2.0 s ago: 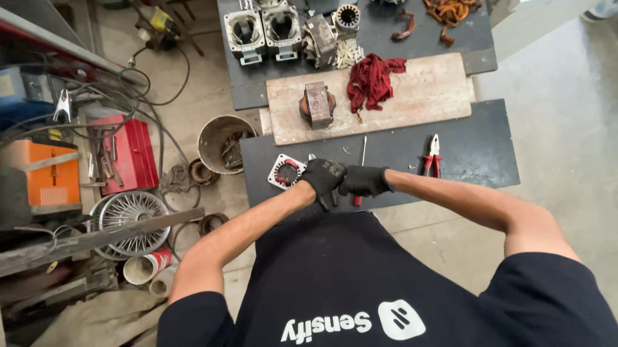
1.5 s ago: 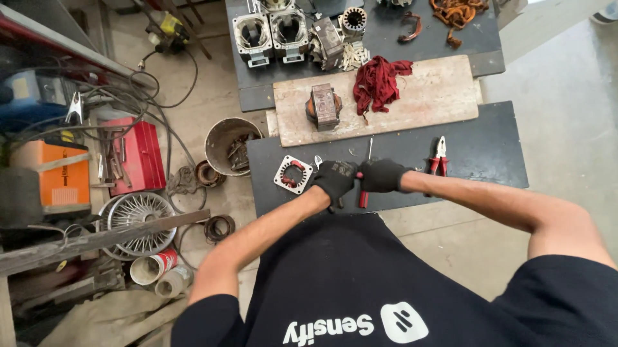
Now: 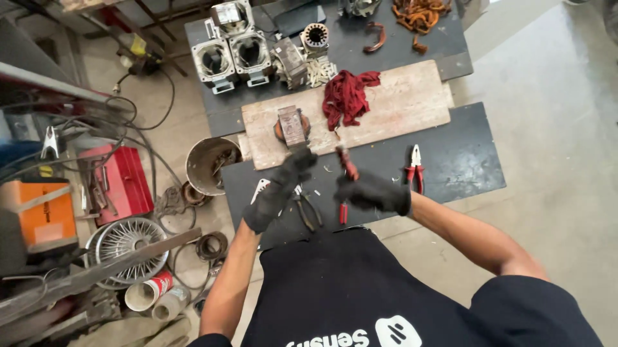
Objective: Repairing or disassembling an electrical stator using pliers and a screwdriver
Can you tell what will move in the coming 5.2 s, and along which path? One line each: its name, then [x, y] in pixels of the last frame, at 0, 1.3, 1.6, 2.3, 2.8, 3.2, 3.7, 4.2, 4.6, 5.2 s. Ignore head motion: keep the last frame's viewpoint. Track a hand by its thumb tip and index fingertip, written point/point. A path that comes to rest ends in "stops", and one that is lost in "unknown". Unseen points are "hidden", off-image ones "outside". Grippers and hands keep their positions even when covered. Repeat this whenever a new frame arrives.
square metal stator with red windings: [263, 191] [263, 191] [263, 191] [263, 191] [263, 191] [263, 191] [272, 195] [261, 205] [270, 219] [276, 199]
black-handled cutting pliers: [305, 205] [305, 205] [305, 205] [305, 205] [305, 205] [305, 205] [289, 196] [269, 200] [234, 207] [234, 207]
twisted red copper wire bundle: [347, 164] [313, 171] [341, 150] [414, 10] [408, 17] stops
left hand: [287, 167]/[315, 153] [299, 128]/[308, 141] [318, 113]/[335, 122] [312, 173]/[319, 176] [293, 187]/[286, 194] [251, 211]/[244, 207] [263, 207]/[260, 191] [268, 221]/[267, 210] [280, 204]/[280, 205] [278, 206]/[280, 203]
right hand: [334, 194]/[350, 191] [303, 181]/[312, 162] [355, 169]/[349, 159] [427, 20]/[428, 10] [419, 73]/[424, 61] [358, 189]/[356, 185] [292, 216]/[294, 209] [285, 223]/[292, 205] [276, 227]/[269, 210] [266, 227]/[259, 184]

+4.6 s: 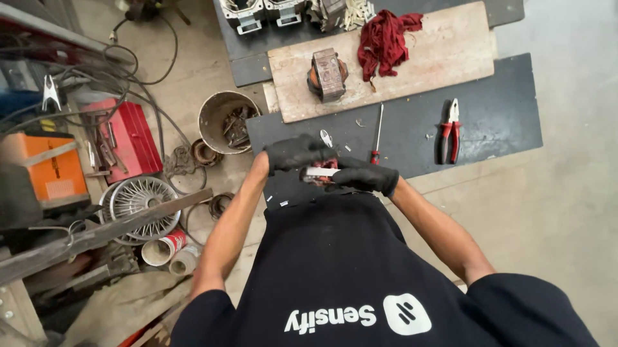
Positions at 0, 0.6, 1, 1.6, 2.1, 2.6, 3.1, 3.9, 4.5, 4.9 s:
square metal stator with red windings: [322, 173] [340, 147] [345, 163] [357, 203] [348, 197] [338, 181] [353, 213] [320, 140] [287, 158] [300, 172]
curved red copper wire coil: hidden hidden hidden hidden hidden hidden hidden [282, 131] [293, 131] [295, 133]
left hand: [333, 157]/[328, 159] [337, 157]/[336, 155] [340, 172]/[340, 171] [356, 216]/[353, 210] [350, 217]/[343, 213] [344, 193]/[349, 189] [356, 229]/[351, 235] [256, 120]/[284, 130] [279, 129]/[284, 118] [298, 133]/[295, 120]
right hand: [329, 181]/[318, 163] [332, 176]/[321, 131] [333, 194]/[323, 143] [346, 229]/[333, 176] [334, 224]/[331, 177] [334, 215]/[327, 159] [359, 243]/[341, 193] [318, 159]/[326, 110] [296, 152]/[307, 125] [308, 156]/[311, 140]

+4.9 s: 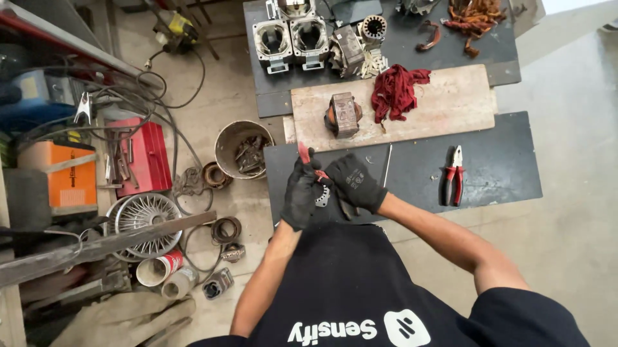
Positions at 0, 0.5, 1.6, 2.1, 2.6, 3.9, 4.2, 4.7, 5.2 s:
curved red copper wire coil: [311, 164] [310, 166] [340, 202] [342, 184] [365, 174] [350, 176] [330, 158] [344, 206] [409, 170]
left hand: [313, 165]/[311, 152] [303, 176]/[303, 165] [346, 189]/[335, 187] [337, 192]/[332, 185] [383, 192]/[360, 188] [371, 189]/[356, 195] [321, 177]/[309, 159] [349, 192]/[339, 173] [425, 186]/[416, 182]
right hand: [321, 186]/[325, 172] [334, 181]/[348, 194] [349, 203]/[365, 219] [348, 198]/[343, 183] [351, 160]/[360, 157] [346, 168]/[343, 155] [338, 158]/[348, 155] [348, 196]/[356, 210] [413, 161]/[410, 154]

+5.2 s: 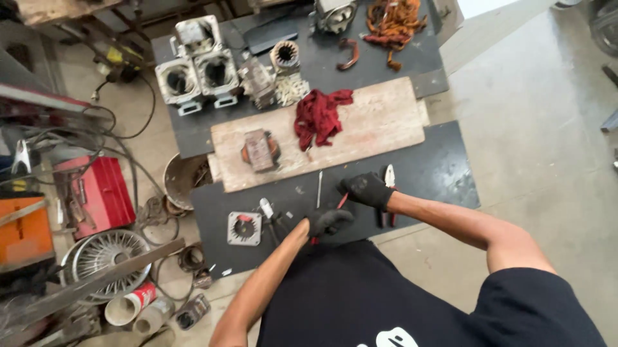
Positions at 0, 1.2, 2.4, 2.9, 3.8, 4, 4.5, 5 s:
square metal stator with red windings: [243, 228] [243, 228] [224, 242] [228, 246] [234, 259] [243, 264] [254, 252] [257, 250]
black-handled cutting pliers: [271, 220] [271, 220] [284, 236] [281, 226] [261, 246] [250, 259] [265, 242] [270, 240]
left hand: [354, 220]/[349, 214] [292, 224]/[283, 223] [226, 240]/[217, 241] [207, 242]/[222, 236] [242, 280]/[230, 279] [249, 279]/[243, 282] [251, 251]/[249, 237] [256, 246]/[258, 242]
right hand: [346, 191]/[345, 182] [367, 188]/[366, 183] [281, 250]/[280, 242] [281, 242]/[287, 227] [255, 244]/[255, 264] [241, 260]/[234, 267] [255, 254]/[259, 256] [255, 249]/[259, 254]

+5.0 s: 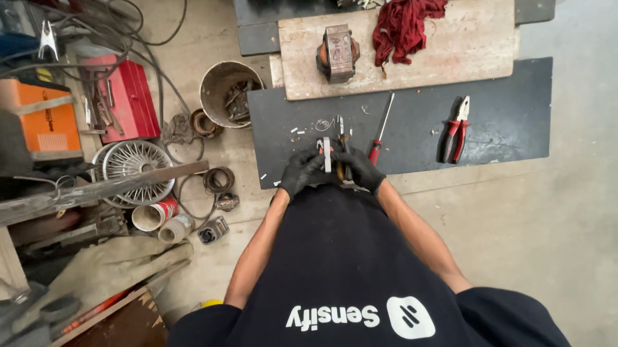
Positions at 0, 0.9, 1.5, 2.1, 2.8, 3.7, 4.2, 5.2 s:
square metal stator with red windings: [326, 155] [314, 155] [314, 153] [330, 135] [337, 141] [336, 141] [337, 139] [331, 145]
black-handled cutting pliers: [343, 147] [330, 144] [343, 147] [345, 117] [357, 177] [337, 172] [333, 165] [329, 171]
left hand: [326, 151]/[324, 150] [315, 143]/[316, 150] [304, 145]/[308, 149] [319, 155]/[312, 154] [333, 134]/[335, 134] [331, 136]/[334, 135] [331, 132]/[332, 132] [324, 131]/[325, 138]
right hand: [327, 152]/[329, 158] [316, 154]/[319, 154] [333, 159]/[336, 153] [340, 137]/[343, 127] [342, 183]/[351, 174] [331, 182]/[338, 174] [323, 170]/[335, 167] [320, 178]/[330, 175]

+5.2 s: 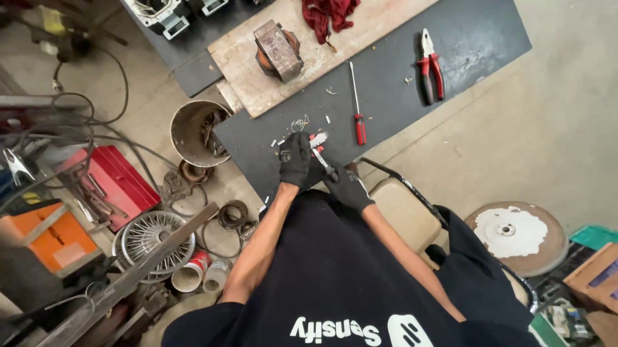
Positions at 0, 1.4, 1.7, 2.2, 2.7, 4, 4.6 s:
square metal stator with red windings: [316, 143] [270, 199] [269, 193] [260, 200] [254, 205] [256, 210] [261, 206]
black-handled cutting pliers: [326, 167] [313, 225] [311, 223] [307, 220] [313, 206] [301, 232] [308, 223]
left hand: [303, 133]/[308, 138] [267, 209]/[270, 162] [279, 203]/[273, 156] [255, 216]/[264, 163] [245, 226]/[250, 161] [255, 224]/[259, 167] [253, 222]/[257, 165]
right hand: [321, 177]/[330, 169] [317, 249]/[317, 243] [306, 255]/[310, 226] [287, 244]/[296, 239] [298, 225]/[301, 221] [298, 257]/[292, 242] [292, 243]/[297, 239]

